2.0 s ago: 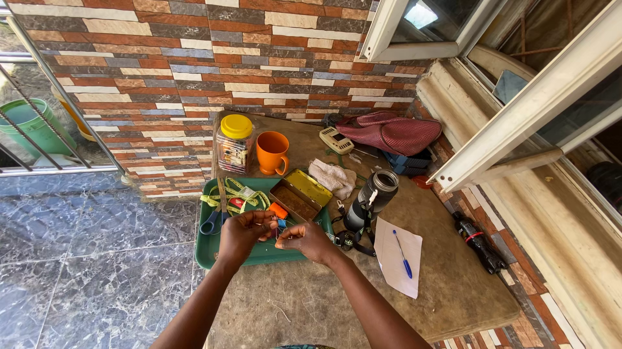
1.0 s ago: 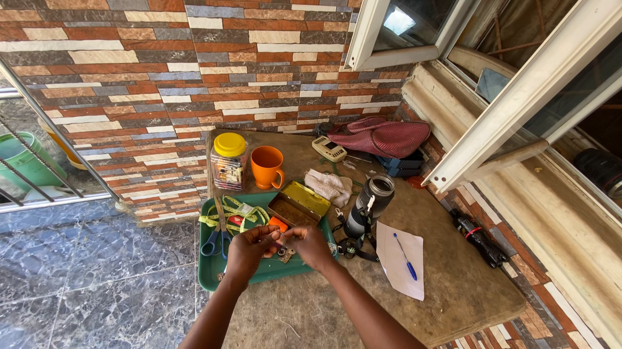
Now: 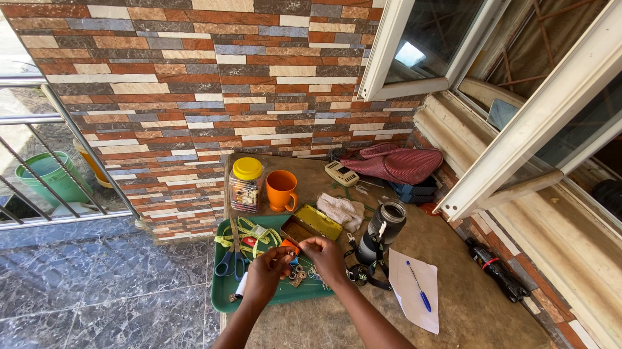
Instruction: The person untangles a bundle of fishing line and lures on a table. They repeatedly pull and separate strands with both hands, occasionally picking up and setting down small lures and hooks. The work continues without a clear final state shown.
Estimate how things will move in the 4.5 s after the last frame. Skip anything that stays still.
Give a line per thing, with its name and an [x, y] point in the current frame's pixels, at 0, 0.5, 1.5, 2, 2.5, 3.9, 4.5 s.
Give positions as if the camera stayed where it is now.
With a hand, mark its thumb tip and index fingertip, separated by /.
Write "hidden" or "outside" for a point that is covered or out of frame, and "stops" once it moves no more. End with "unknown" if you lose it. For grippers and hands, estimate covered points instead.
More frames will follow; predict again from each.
small bobbin with thread: [290, 254] [276, 250] [283, 251] [274, 249] [288, 251] [286, 258] [287, 243]
left hand: [291, 259]/[291, 251] [278, 248]/[276, 243] [284, 253]/[282, 246] [278, 252]/[274, 245] [288, 256]/[289, 248] [285, 264]/[286, 252] [285, 241]/[282, 235]
right hand: [302, 244]/[302, 247] [278, 274]/[280, 274] [287, 260]/[289, 263] [280, 252]/[279, 253] [294, 244]/[295, 249] [293, 241]/[297, 241] [285, 257]/[287, 256]

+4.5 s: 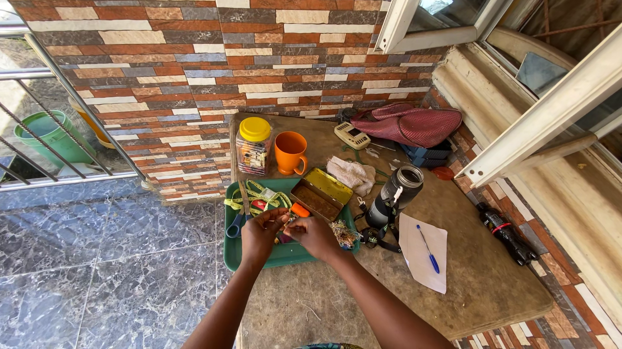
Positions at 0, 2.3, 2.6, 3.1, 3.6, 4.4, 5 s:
small bobbin with thread: [288, 219] [280, 225] [281, 228] [279, 225] [270, 227] [279, 228] [270, 229]
left hand: [286, 217]/[283, 210] [279, 230]/[278, 226] [280, 231]/[281, 227] [274, 225]/[275, 217] [267, 226]/[267, 221] [277, 231]/[278, 225] [269, 234]/[266, 226]
right hand: [286, 233]/[289, 232] [244, 293]/[221, 291] [242, 279]/[224, 280] [283, 231]/[276, 231] [275, 244]/[272, 239] [283, 231]/[285, 232] [273, 236]/[275, 232]

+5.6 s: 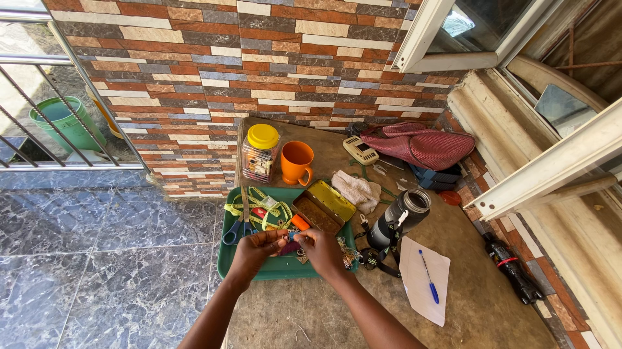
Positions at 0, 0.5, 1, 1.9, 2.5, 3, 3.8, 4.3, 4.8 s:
tangled bundle of multicoloured thread: [347, 255] [347, 255] [347, 255] [347, 255] [347, 255] [326, 261] [293, 270] stops
small bobbin with thread: [287, 236] [270, 241] [283, 248] [278, 247] [285, 248] [277, 247] [286, 244] [279, 250] [288, 243]
left hand: [283, 242]/[286, 235] [269, 242]/[266, 232] [279, 256]/[279, 247] [276, 253]/[274, 243] [282, 254]/[282, 245] [275, 251]/[272, 241] [284, 248]/[285, 239] [275, 256]/[274, 246] [285, 248]/[286, 241]
right hand: [295, 236]/[297, 237] [275, 258]/[277, 254] [288, 235]/[291, 233] [285, 253]/[284, 251] [286, 249]/[287, 249] [283, 257]/[282, 254] [286, 254]/[284, 253] [284, 255]/[285, 254] [288, 250]/[289, 249]

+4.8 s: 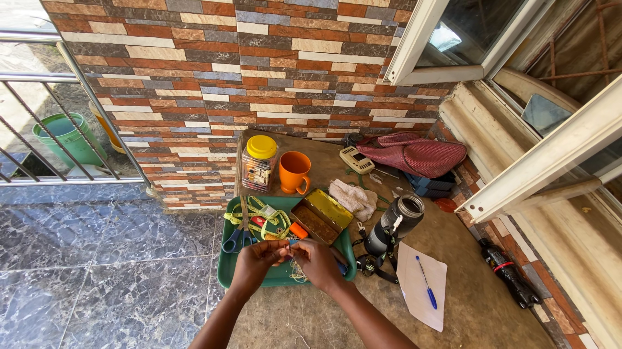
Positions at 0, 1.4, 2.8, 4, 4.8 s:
tangled bundle of multicoloured thread: [297, 271] [300, 282] hidden [307, 286] [299, 269]
left hand: [285, 251]/[286, 244] [279, 250]/[279, 242] [279, 258]/[273, 251] [280, 259]/[278, 250] [262, 254]/[275, 254]
right hand: [287, 252]/[289, 252] [283, 264]/[281, 258] [285, 267]/[286, 263] [287, 270]/[285, 264] [291, 272]/[287, 249]

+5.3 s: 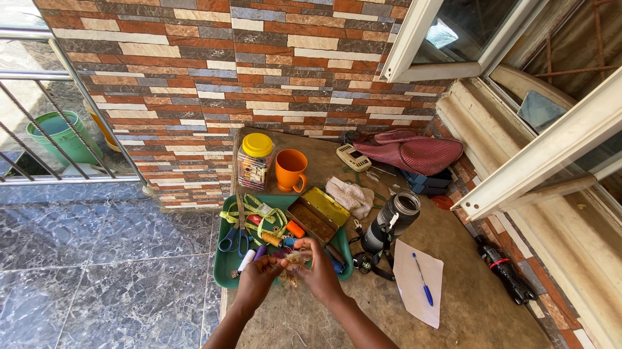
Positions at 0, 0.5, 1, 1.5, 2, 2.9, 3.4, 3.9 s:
tangled bundle of multicoloured thread: [293, 267] [292, 265] [300, 261] [288, 258] [301, 266] [304, 257] [293, 263] [292, 266]
left hand: [285, 263]/[282, 266] [276, 249]/[275, 254] [288, 259]/[285, 258] [281, 247]/[275, 250] [295, 257]/[290, 254] [290, 252]/[286, 252] [288, 255]/[287, 255] [283, 258]/[279, 259]
right hand: [287, 265]/[296, 243] [300, 263]/[302, 259] [306, 253]/[308, 248] [300, 258]/[306, 256] [307, 253]/[311, 254] [310, 249]/[311, 242] [299, 257]/[299, 254] [313, 248]/[316, 247]

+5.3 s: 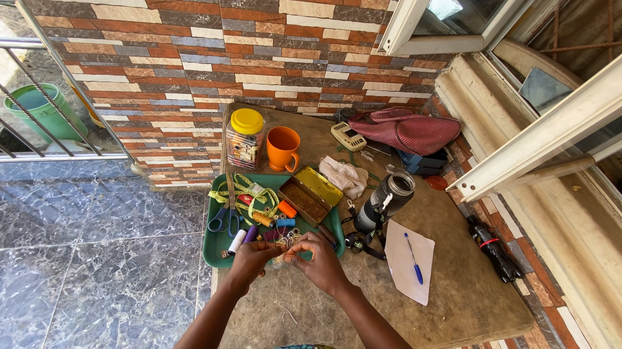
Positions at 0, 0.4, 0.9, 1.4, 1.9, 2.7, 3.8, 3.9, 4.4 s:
tangled bundle of multicoloured thread: [283, 255] [290, 243] [282, 242] [278, 242] [281, 249] [284, 240] [286, 243] [284, 244] [281, 242]
left hand: [280, 249]/[281, 252] [281, 242]/[278, 244] [277, 245]/[271, 243] [274, 244]/[266, 233] [277, 241]/[273, 241] [278, 238]/[273, 240] [286, 242]/[279, 237] [279, 239]/[273, 237] [277, 240]/[269, 234]
right hand: [285, 258]/[292, 256] [302, 238]/[305, 241] [298, 237]/[302, 234] [292, 244]/[293, 239] [289, 244]/[292, 245] [295, 228]/[297, 232] [293, 231]/[292, 233] [299, 230]/[299, 231] [288, 228]/[292, 232]

